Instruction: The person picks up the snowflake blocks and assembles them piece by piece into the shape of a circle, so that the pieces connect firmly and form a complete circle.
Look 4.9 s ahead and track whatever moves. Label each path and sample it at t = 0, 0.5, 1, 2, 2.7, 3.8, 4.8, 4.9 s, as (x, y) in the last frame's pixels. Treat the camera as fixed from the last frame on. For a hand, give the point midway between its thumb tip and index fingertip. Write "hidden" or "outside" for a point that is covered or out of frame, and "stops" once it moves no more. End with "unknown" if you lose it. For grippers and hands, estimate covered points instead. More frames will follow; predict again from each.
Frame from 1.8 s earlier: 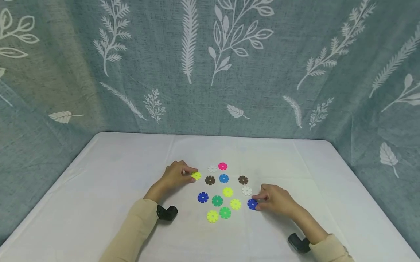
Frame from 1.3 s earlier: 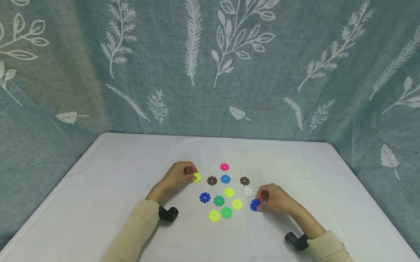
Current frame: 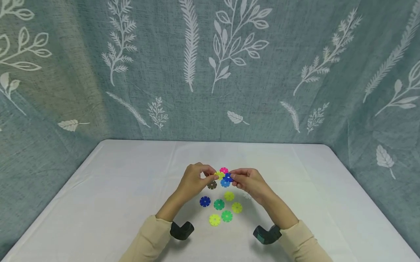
yellow snowflake block: (220, 175) (224, 184) (218, 188) (213, 187) (217, 192) (210, 196) (207, 194) (207, 194)
dark blue snowflake block: (228, 178) (229, 183) (224, 187) (217, 183) (223, 188) (215, 190) (212, 186) (212, 186)
white snowflake block: hidden hidden hidden (247, 196) (231, 185) (224, 185) (217, 181) (217, 181)
brown snowflake block: (244, 183) (244, 183) (244, 183) (244, 183) hidden hidden (234, 180) (232, 179)
left hand: (210, 176) (213, 183) (214, 183) (206, 181) (213, 184) (214, 183) (208, 180) (209, 180)
right hand: (222, 174) (221, 177) (218, 180) (238, 190) (224, 183) (224, 177) stops

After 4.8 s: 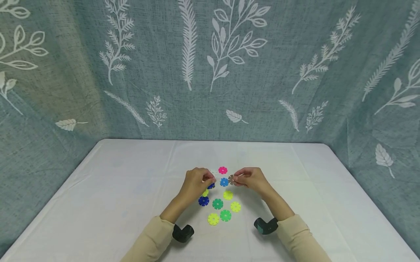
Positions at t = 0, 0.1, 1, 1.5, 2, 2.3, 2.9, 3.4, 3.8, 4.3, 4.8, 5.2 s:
yellow snowflake block: (205, 193) (206, 193) (209, 200) (208, 208) (208, 208) (209, 208) (208, 209) (210, 209) (213, 211) (208, 215) (201, 213) (202, 214)
dark blue snowflake block: (211, 185) (211, 185) (213, 194) (209, 198) (208, 199) (209, 200) (208, 200) (210, 200) (211, 202) (205, 205) (199, 205) (200, 206)
white snowflake block: (216, 180) (216, 180) (219, 190) (215, 191) (214, 192) (214, 192) (214, 192) (215, 193) (216, 194) (208, 198) (202, 198) (203, 198)
brown snowflake block: (232, 179) (230, 178) (225, 185) (222, 188) (220, 186) (219, 187) (218, 188) (220, 188) (221, 189) (213, 192) (207, 191) (208, 192)
yellow snowflake block: (236, 207) (236, 207) (236, 207) (236, 207) (235, 205) (235, 206) (233, 208) (232, 189) (228, 187) (219, 186) (214, 184) (215, 185)
left hand: (207, 179) (208, 179) (212, 186) (211, 184) (208, 184) (207, 185) (207, 186) (209, 185) (210, 186) (207, 184) stops
right hand: (225, 176) (223, 175) (218, 180) (218, 182) (227, 201) (228, 204) (224, 207) (226, 186) (222, 185) (212, 185) (220, 189) (220, 193)

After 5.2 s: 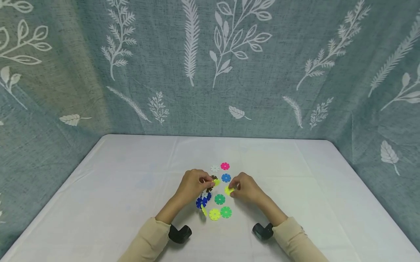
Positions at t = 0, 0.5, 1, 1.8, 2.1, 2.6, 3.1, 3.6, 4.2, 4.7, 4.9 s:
yellow snowflake block: (203, 210) (203, 211) (206, 211) (211, 216) (211, 228) (208, 226) (209, 227) (213, 228) (219, 231) (215, 232) (211, 233)
dark blue snowflake block: (201, 202) (200, 202) (203, 203) (207, 208) (206, 221) (202, 219) (202, 221) (205, 222) (211, 226) (206, 229) (203, 230)
white snowflake block: (205, 195) (204, 195) (207, 196) (207, 206) (206, 211) (202, 209) (202, 210) (204, 211) (208, 216) (201, 220) (198, 221)
brown snowflake block: (209, 188) (208, 189) (212, 190) (214, 194) (206, 201) (200, 200) (200, 202) (203, 202) (205, 207) (199, 211) (197, 212)
yellow snowflake block: (217, 182) (215, 182) (219, 182) (220, 186) (211, 196) (206, 194) (206, 195) (208, 196) (210, 199) (201, 203) (199, 204)
yellow snowflake block: (229, 191) (231, 190) (226, 182) (225, 184) (219, 190) (212, 187) (212, 188) (214, 189) (215, 192) (206, 196) (204, 198)
light green snowflake block: (226, 212) (226, 212) (226, 212) (226, 212) (226, 212) (225, 211) (226, 208) (224, 189) (221, 189) (213, 192) (213, 191)
left hand: (206, 182) (205, 182) (208, 183) (211, 186) (208, 185) (202, 183) (202, 185) (203, 186) (202, 190) stops
right hand: (221, 190) (222, 188) (219, 178) (217, 180) (212, 184) (218, 206) (220, 203) (218, 188) (213, 188) (206, 189) (206, 189)

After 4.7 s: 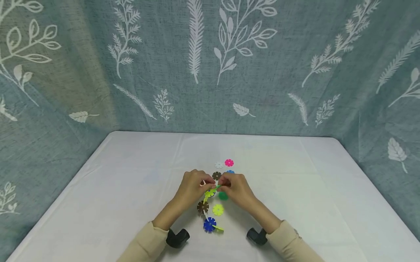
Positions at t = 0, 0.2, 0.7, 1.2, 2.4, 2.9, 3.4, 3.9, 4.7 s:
yellow snowflake block: (219, 228) (215, 229) (215, 228) (214, 226) (214, 233) (216, 222) (216, 222) (219, 221) (223, 219)
brown snowflake block: (203, 207) (201, 208) (200, 207) (201, 205) (196, 213) (195, 210) (196, 209) (198, 207) (200, 214)
yellow snowflake block: (205, 199) (203, 200) (202, 199) (203, 197) (198, 205) (196, 201) (196, 200) (199, 197) (196, 207)
yellow snowflake block: (210, 193) (208, 195) (206, 194) (208, 192) (201, 196) (197, 191) (197, 190) (200, 188) (194, 199)
light green snowflake block: (217, 188) (217, 187) (214, 187) (216, 185) (209, 193) (202, 186) (204, 184) (207, 182) (197, 193)
teal green snowflake block: (223, 195) (223, 195) (225, 195) (225, 184) (217, 190) (209, 180) (210, 179) (213, 177) (201, 189)
yellow snowflake block: (218, 210) (218, 210) (218, 210) (218, 210) (218, 210) (218, 210) (222, 186) (220, 178) (211, 181)
left hand: (208, 184) (207, 187) (204, 186) (206, 184) (206, 184) (197, 177) (199, 176) (201, 176) (201, 181)
right hand: (210, 186) (210, 185) (216, 192) (218, 180) (209, 181) (208, 207) (215, 184) (213, 178) (205, 180)

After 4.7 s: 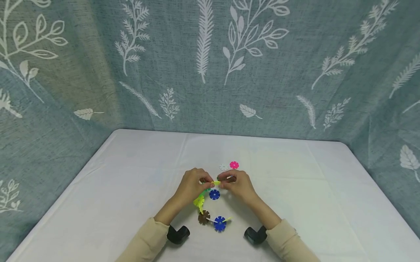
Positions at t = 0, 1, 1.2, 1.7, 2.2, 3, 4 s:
yellow snowflake block: (228, 222) (226, 222) (226, 223) (229, 227) (229, 223) (228, 219) (239, 224)
dark blue snowflake block: (220, 223) (218, 225) (218, 226) (221, 229) (221, 228) (220, 225) (231, 230)
white snowflake block: (212, 221) (210, 222) (210, 223) (212, 225) (213, 225) (212, 224) (222, 229)
brown snowflake block: (204, 217) (203, 217) (203, 217) (205, 220) (204, 222) (203, 223) (214, 227)
yellow snowflake block: (200, 209) (200, 209) (201, 209) (203, 211) (201, 213) (199, 216) (209, 219)
yellow snowflake block: (199, 201) (200, 201) (201, 201) (202, 202) (198, 204) (195, 208) (204, 209)
yellow snowflake block: (217, 183) (217, 182) (218, 183) (218, 181) (213, 185) (205, 185) (213, 185)
dark blue snowflake block: (215, 194) (226, 181) (226, 181) (223, 181) (220, 183) (211, 180) (219, 182)
left hand: (206, 183) (206, 183) (207, 183) (209, 183) (208, 176) (199, 178) (206, 180)
right hand: (210, 182) (219, 177) (219, 177) (217, 177) (214, 178) (213, 177) (220, 182)

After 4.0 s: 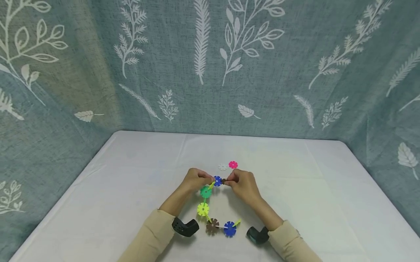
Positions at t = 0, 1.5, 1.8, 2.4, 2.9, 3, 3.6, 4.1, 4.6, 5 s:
yellow snowflake block: (238, 223) (240, 218) (240, 217) (240, 219) (239, 225) (244, 228) (244, 222) (243, 220) (245, 219) (248, 217)
dark blue snowflake block: (230, 229) (235, 225) (235, 225) (235, 225) (233, 232) (238, 235) (239, 230) (239, 228) (241, 227) (245, 226)
white snowflake block: (221, 228) (227, 226) (227, 226) (226, 227) (224, 232) (229, 235) (231, 232) (231, 231) (233, 230) (238, 231)
brown snowflake block: (213, 226) (218, 227) (218, 227) (217, 227) (215, 232) (220, 235) (222, 235) (222, 234) (224, 233) (229, 234)
yellow snowflake block: (208, 218) (212, 221) (212, 221) (211, 222) (209, 225) (214, 229) (215, 230) (215, 229) (216, 228) (221, 231)
yellow snowflake block: (203, 209) (205, 215) (205, 215) (205, 214) (203, 217) (207, 222) (207, 224) (207, 224) (209, 223) (213, 226)
light green snowflake block: (205, 200) (204, 206) (205, 206) (204, 206) (204, 207) (207, 213) (205, 215) (204, 215) (206, 214) (209, 217)
teal green snowflake block: (206, 192) (204, 198) (205, 198) (206, 199) (207, 200) (207, 203) (203, 206) (202, 206) (204, 206) (207, 209)
yellow snowflake block: (212, 185) (207, 190) (208, 190) (209, 191) (211, 193) (211, 196) (206, 197) (205, 197) (206, 196) (208, 199)
dark blue snowflake block: (217, 181) (213, 186) (213, 186) (214, 186) (215, 188) (214, 189) (208, 189) stops
brown snowflake block: (224, 180) (220, 180) (221, 180) (221, 180) (223, 181) (221, 185) (215, 183) stops
light blue snowflake block: hidden (234, 176) (234, 178) (228, 180) (228, 182) (228, 182) (221, 180) stops
pink snowflake block: (233, 164) (233, 164) (233, 164) (233, 164) (233, 164) (233, 164) (233, 164) (234, 167) (229, 178) (227, 179)
left hand: (205, 180) (211, 180) (211, 179) (213, 179) (214, 181) (214, 180) (209, 176) stops
right hand: (218, 181) (226, 175) (225, 176) (222, 175) (220, 177) (221, 177) (226, 162) (227, 166) (222, 178) (219, 178)

